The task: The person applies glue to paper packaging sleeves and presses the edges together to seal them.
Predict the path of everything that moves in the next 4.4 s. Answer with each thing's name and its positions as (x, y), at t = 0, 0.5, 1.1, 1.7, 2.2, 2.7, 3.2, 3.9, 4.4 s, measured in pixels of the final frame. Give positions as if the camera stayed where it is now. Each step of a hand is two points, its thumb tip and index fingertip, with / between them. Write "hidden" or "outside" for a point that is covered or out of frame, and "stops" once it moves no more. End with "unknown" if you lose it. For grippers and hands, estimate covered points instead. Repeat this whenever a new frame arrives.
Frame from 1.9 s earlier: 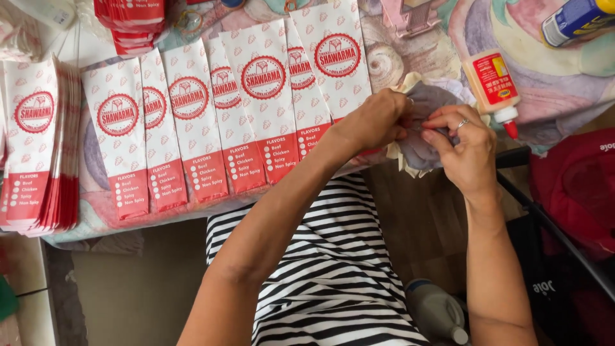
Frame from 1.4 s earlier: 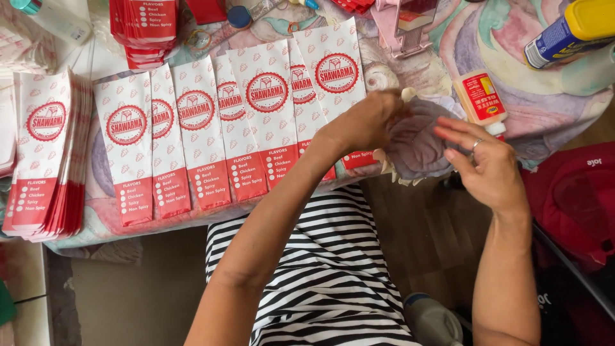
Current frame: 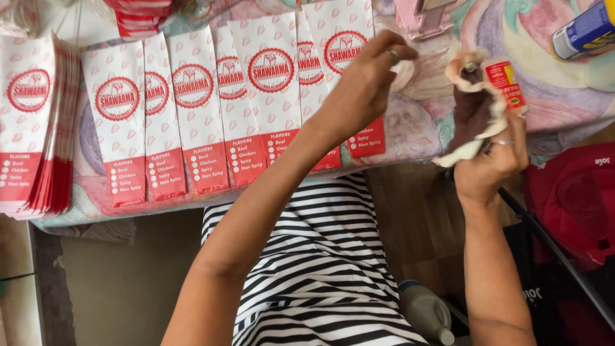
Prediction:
round brown and gray ruffled cloth: (473, 111) (443, 114) stops
left hand: (386, 73)/(415, 60) (311, 155)/(314, 143) (310, 172)/(313, 166) (313, 164)/(311, 165) (313, 162)/(309, 157) (313, 159)/(308, 157) (321, 161)/(308, 157) (310, 161)/(309, 156) (310, 162)/(310, 156)
right hand: (477, 108)/(476, 115) (368, 153)/(368, 146) (333, 162)/(332, 162) (329, 154)/(337, 158) (321, 156)/(335, 151) (325, 157)/(337, 148) (328, 155)/(332, 149) stops

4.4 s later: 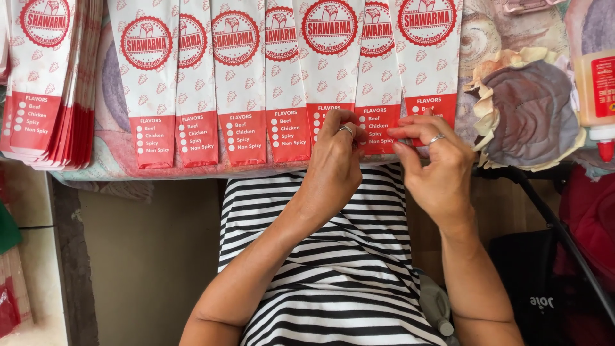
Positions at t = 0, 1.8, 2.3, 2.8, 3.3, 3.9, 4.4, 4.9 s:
round brown and gray ruffled cloth: (529, 111) (517, 154) (479, 157) (455, 184) (457, 187) (454, 186) (455, 190) (461, 209)
left hand: (360, 146)/(362, 140) (371, 145)/(376, 134) (369, 149)/(371, 123) (370, 149)/(370, 122) (370, 149)/(370, 119) (370, 154)/(371, 117) (368, 154)/(369, 115) (364, 153)/(376, 110)
right hand: (389, 140)/(393, 134) (506, 137)/(504, 132) (409, 147)/(387, 146) (400, 149)/(387, 145) (404, 153)/(384, 147) (402, 150)/(389, 149) (405, 155)/(392, 153) (425, 162)/(411, 153)

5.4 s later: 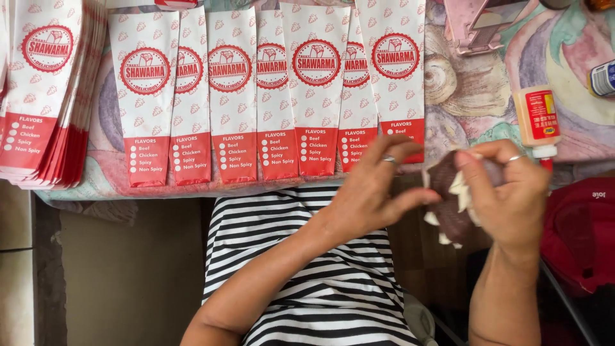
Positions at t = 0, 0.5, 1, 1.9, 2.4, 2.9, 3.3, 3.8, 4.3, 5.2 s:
round brown and gray ruffled cloth: (459, 197) (464, 205) (491, 99) stops
left hand: (425, 194)/(420, 148) (442, 206)/(421, 199) (318, 180)/(318, 166) (307, 177)/(308, 173) (305, 175)/(304, 173) (307, 167)/(305, 170) (308, 166)/(304, 159) (302, 161)/(302, 154) (306, 163)/(303, 156) (301, 166)/(308, 157)
right hand: (464, 154)/(468, 157) (475, 187)/(496, 173) (509, 98)/(512, 80) (330, 175)/(326, 172) (331, 176)/(329, 175) (326, 168)/(331, 168) (325, 169)/(329, 163) (330, 167)/(332, 163) (320, 164)/(329, 157) (335, 166)/(336, 154)

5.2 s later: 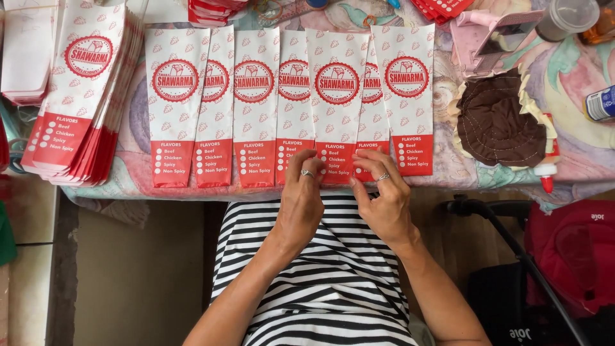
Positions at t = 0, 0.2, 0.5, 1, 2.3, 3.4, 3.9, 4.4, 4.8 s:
red and white shawarma sleeve: (336, 109) (339, 110) (343, 108) (344, 109) (345, 111) (352, 100) stops
left hand: (317, 175)/(325, 167) (317, 177)/(333, 168) (341, 182)/(351, 170) (331, 175)/(342, 165) (335, 175)/(338, 162) (282, 186)/(280, 175) (293, 189)/(293, 186) (295, 180)/(292, 182) (298, 178)/(292, 171)
right hand: (351, 176)/(353, 164) (355, 177)/(356, 158) (368, 173)/(378, 151) (356, 167)/(357, 155) (361, 171)/(357, 154) (297, 188)/(294, 171) (315, 186)/(314, 178) (313, 179)/(317, 180) (313, 178)/(319, 180)

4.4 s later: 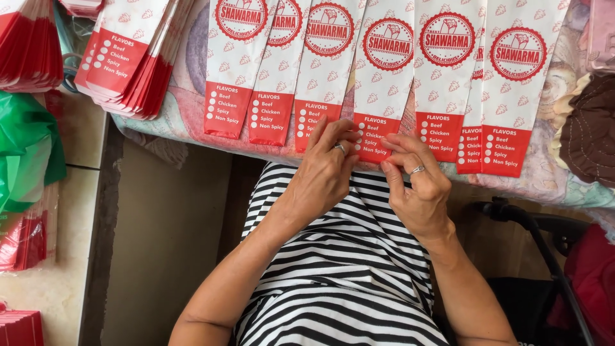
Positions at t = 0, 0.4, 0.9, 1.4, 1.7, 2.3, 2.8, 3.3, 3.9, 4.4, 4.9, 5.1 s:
red and white shawarma sleeve: (325, 62) (325, 62) (325, 62) (325, 62) (325, 62) (324, 62) (344, 63) (343, 67) stops
red and white shawarma sleeve: (383, 77) (383, 77) (383, 74) (383, 75) (384, 75) (382, 76) (386, 80) (363, 96) stops
left hand: (357, 154)/(353, 156) (362, 153)/(359, 144) (355, 150)/(356, 136) (363, 149)/(358, 131) (355, 148)/(359, 134) (347, 142)/(339, 117) (372, 165)/(353, 117) (317, 157)/(323, 145) (318, 151)/(316, 153) (330, 145)/(312, 145) (312, 141)/(317, 134) (317, 143)/(314, 128)
right hand: (382, 158)/(386, 160) (380, 156)/(387, 160) (373, 150)/(385, 147) (387, 153)/(385, 147) (382, 149)/(384, 144) (382, 154)/(380, 140) (400, 151)/(392, 132) (339, 161)/(340, 149) (341, 153)/(346, 155) (342, 151)/(353, 155) (339, 148)/(356, 153) (346, 149)/(358, 154)

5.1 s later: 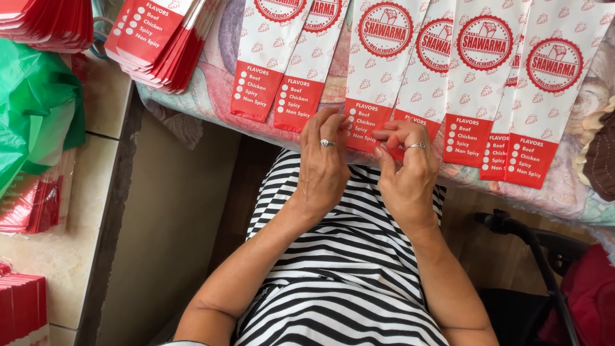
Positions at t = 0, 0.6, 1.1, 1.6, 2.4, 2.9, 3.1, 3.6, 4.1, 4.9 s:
red and white shawarma sleeve: (269, 36) (269, 36) (269, 36) (269, 36) (269, 36) (269, 36) (269, 36) (269, 36) (269, 36) (310, 47)
red and white shawarma sleeve: (313, 44) (313, 44) (314, 41) (348, 50) (345, 58) (345, 58) (345, 59) (344, 55) (343, 54) (386, 64)
red and white shawarma sleeve: (378, 62) (378, 64) (381, 65) (402, 70) (392, 74) stops
left hand: (346, 134)/(347, 119) (342, 135)/(347, 120) (343, 117)/(319, 88) (355, 150)/(340, 104) (311, 140)/(314, 138) (314, 132)/(307, 134) (312, 129)/(307, 122) (311, 124)/(304, 110) (331, 134)/(309, 107) (339, 126)/(322, 89)
right hand: (375, 143)/(389, 149) (369, 142)/(384, 143) (378, 146)/(380, 135) (385, 147)/(374, 134) (335, 147)/(335, 144) (336, 138)/(344, 144) (336, 139)/(345, 144) (331, 133)/(346, 133) (339, 136)/(347, 134) (356, 143)/(361, 129)

